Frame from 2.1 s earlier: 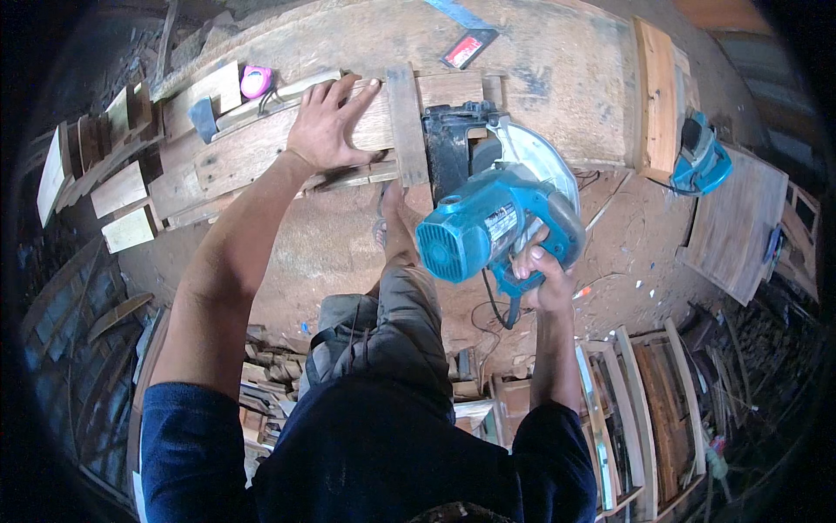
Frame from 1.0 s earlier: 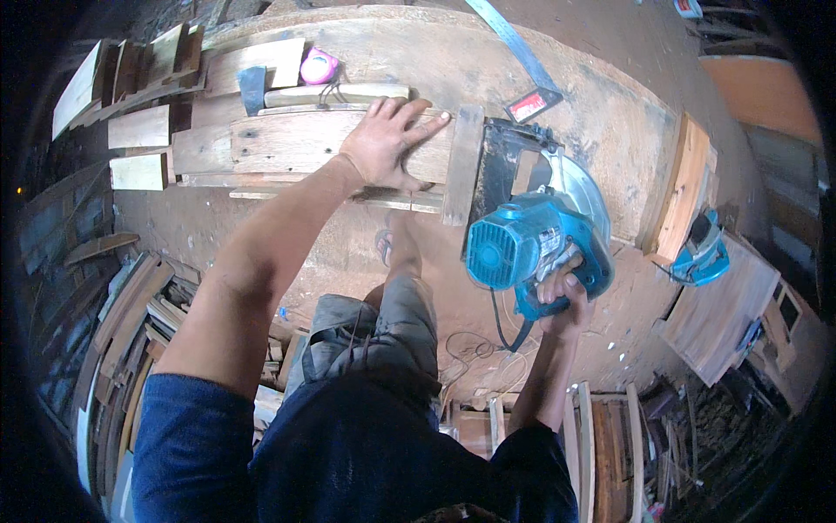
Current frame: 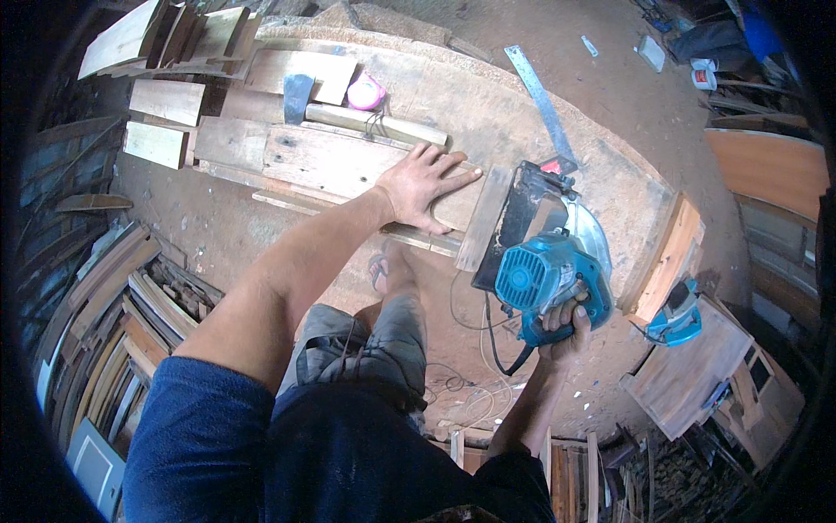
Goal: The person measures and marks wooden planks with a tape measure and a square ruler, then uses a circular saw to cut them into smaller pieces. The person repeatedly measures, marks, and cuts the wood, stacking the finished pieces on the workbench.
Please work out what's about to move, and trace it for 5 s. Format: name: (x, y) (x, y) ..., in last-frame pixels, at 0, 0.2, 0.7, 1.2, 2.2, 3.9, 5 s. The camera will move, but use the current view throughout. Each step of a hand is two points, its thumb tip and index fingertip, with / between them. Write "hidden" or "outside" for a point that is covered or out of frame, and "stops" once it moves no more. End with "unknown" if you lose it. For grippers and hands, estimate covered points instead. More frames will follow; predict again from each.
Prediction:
teal circular saw: (549, 259) (550, 257) (554, 252) (559, 242) (662, 215) (650, 227) (650, 227)
pale wooden plank with nail holes: (400, 178) (400, 178) (402, 180) (403, 181) (394, 202) (407, 201) (357, 185)
right hand: (582, 309)/(577, 291) (584, 305)/(578, 289) (588, 300)/(582, 278) (594, 289)/(588, 268) (645, 230)/(653, 226) (463, 221)/(537, 220) (401, 198)/(410, 194)

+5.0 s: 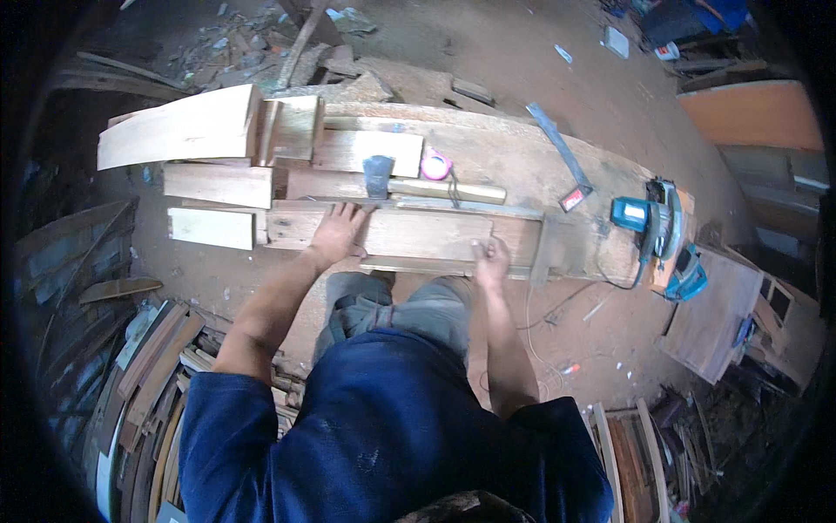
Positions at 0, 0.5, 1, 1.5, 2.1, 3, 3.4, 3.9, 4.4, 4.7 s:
pale wooden plank with nail holes: (426, 235) (543, 180) (462, 247) (441, 239) stops
pink and blue tape measure: (436, 166) (436, 166) (436, 166) (431, 168) (430, 193) (544, 269) (586, 274) (575, 277) (579, 268) (581, 269)
left hand: (362, 252)/(367, 203) (490, 259)/(464, 237) (329, 299)/(340, 311) (313, 353)/(319, 362) (370, 221)/(380, 225) (342, 231)/(343, 232) (526, 240)/(524, 225) (554, 273)/(560, 258) (559, 266)/(562, 254) (560, 269)/(563, 255)
right hand: (475, 242)/(479, 237) (487, 245)/(549, 188) (455, 273)/(463, 215) (424, 175)/(434, 152) (445, 180)/(428, 175) (531, 278)/(541, 264) (572, 282)/(581, 269) (668, 303)/(674, 286) (718, 438)/(734, 429) (673, 392)/(678, 376)

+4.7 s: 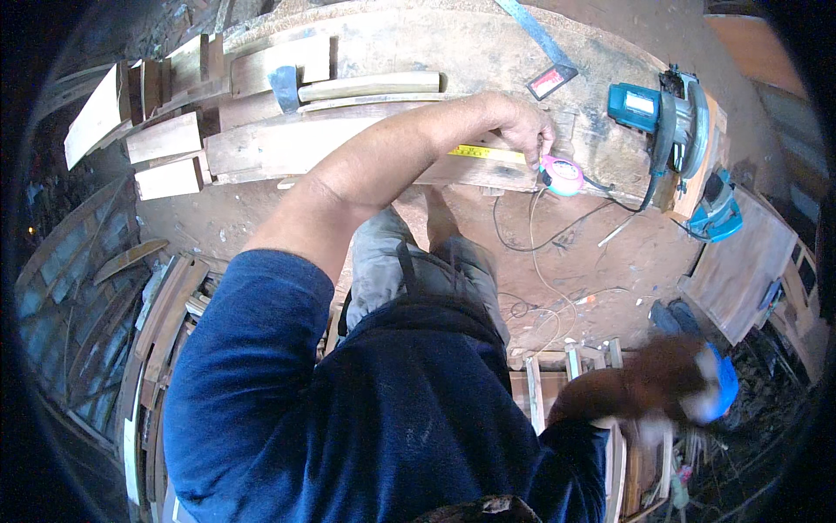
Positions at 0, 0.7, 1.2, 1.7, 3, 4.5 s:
pink and blue tape measure: (562, 177) (563, 173) (565, 173) (564, 172) (329, 103) (261, 103)
steel square ruler with red label: (546, 42) (546, 42) (546, 42) (546, 42) (524, 23) (496, 131)
black pencil: (725, 434) (528, 208) (528, 205) (527, 204) hidden (494, 213)
left hand: (531, 175)/(538, 158) (528, 170)/(537, 156) (530, 172)/(537, 157) (530, 171)/(538, 155) (341, 116)/(326, 90) (445, 209)/(492, 179)
right hand: (664, 412)/(680, 388) (511, 180)/(520, 180) (512, 179)/(520, 180) (510, 180)/(518, 181) (536, 59)/(569, 68) (471, 195)/(472, 194)

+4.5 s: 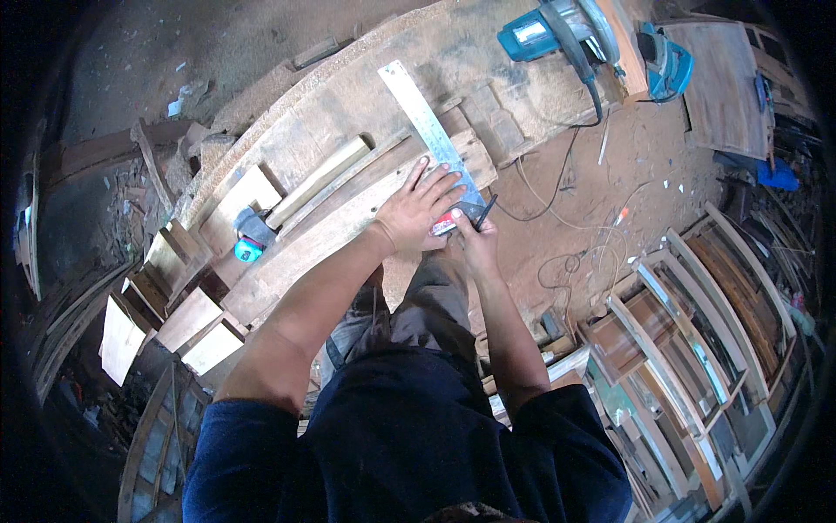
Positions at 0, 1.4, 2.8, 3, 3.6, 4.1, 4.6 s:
pale wooden plank with nail holes: (372, 216) (372, 216) (372, 216) (372, 216) (372, 216) (374, 217) (321, 245)
steel square ruler with red label: (438, 146) (432, 136) (411, 157) (314, 170) (230, 188) stops
black pencil: (485, 213) (539, 187) (581, 126) (740, 343) hidden hidden hidden
left hand: (442, 239)/(461, 189) (445, 242)/(466, 191) (426, 256)/(429, 219) (351, 246)/(342, 212) (280, 213)/(260, 197) (381, 251)/(368, 199) (338, 271)/(319, 232)
right hand: (455, 212)/(456, 210) (544, 181)/(526, 185) (553, 144)/(531, 122) (703, 331)/(683, 250) unknown

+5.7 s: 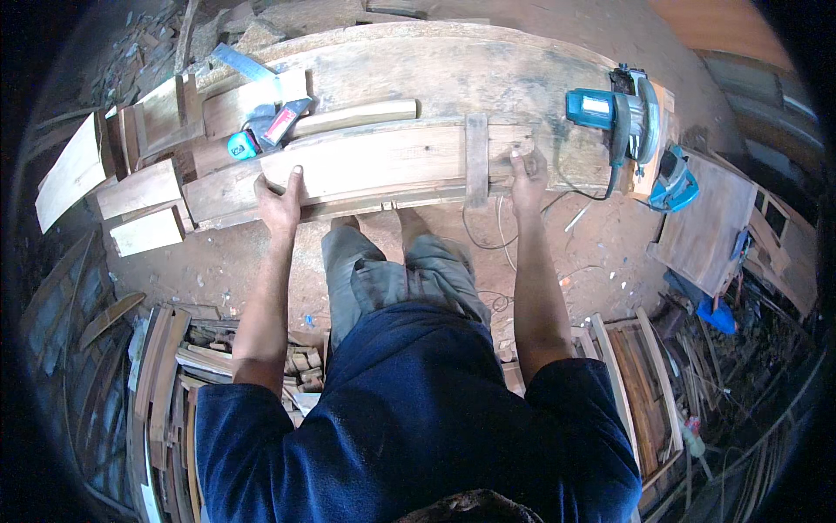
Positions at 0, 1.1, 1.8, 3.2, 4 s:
teal circular saw: (618, 115) (624, 116) (643, 193) (547, 239) (544, 240)
pale wooden plank with nail holes: (398, 156) (418, 156) (434, 155) (424, 160) (424, 161)
left hand: (297, 170)/(267, 175) (427, 192)/(415, 137) (432, 182)/(429, 127) (374, 184)/(347, 135) (378, 183)/(355, 132)
right hand: (510, 153)/(530, 145) (602, 135)/(630, 129) (640, 220)/(640, 219) (560, 273)/(558, 254) (562, 263)/(560, 246)

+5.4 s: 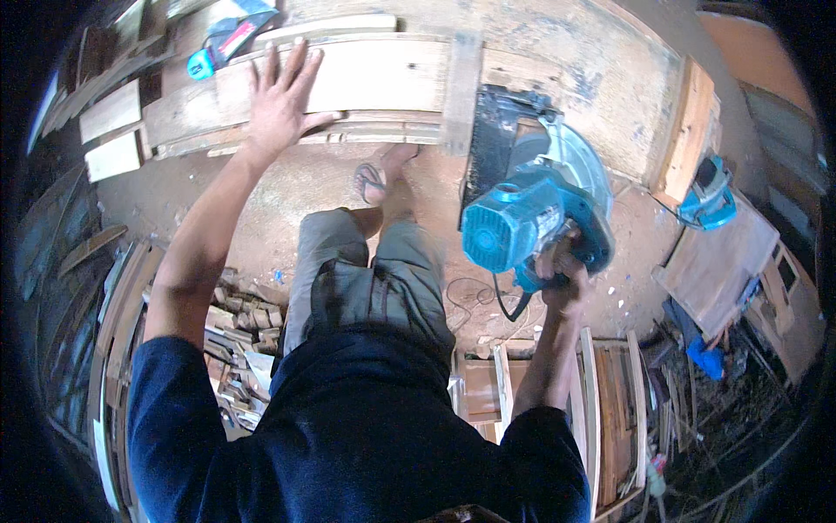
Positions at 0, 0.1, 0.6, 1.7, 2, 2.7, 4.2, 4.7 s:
left hand: (339, 114)/(322, 49) (337, 114)/(319, 51) (231, 79)/(233, 85) (226, 77)/(237, 81) (221, 83)/(234, 93) (220, 78)/(232, 88) (222, 76)/(234, 78) (220, 79)/(229, 79)

